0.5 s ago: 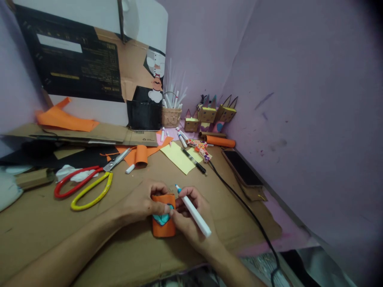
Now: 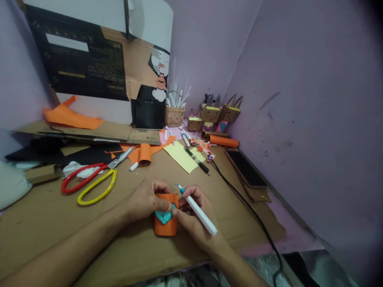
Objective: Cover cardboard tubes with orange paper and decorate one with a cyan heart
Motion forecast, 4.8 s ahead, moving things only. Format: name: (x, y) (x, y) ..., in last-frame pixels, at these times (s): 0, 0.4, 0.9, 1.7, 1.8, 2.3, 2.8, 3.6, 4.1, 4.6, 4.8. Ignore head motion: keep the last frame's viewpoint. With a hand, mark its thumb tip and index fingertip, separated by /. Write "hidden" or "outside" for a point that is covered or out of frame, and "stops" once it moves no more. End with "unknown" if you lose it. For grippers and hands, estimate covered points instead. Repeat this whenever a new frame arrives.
white marker with cyan tip: (199, 211) (222, 204) (206, 210) (206, 209) (206, 209) (205, 211) (207, 214) (206, 217) (206, 221) (203, 227) (206, 227)
right hand: (171, 215)/(184, 200) (201, 194)/(194, 186) (183, 205)/(179, 205) (183, 204)/(180, 205) (183, 204)/(181, 205) (183, 207)/(179, 205) (184, 206)/(182, 205) (186, 207)/(185, 209) (185, 211)/(184, 213) (181, 217)/(179, 220) (184, 216)/(181, 221)

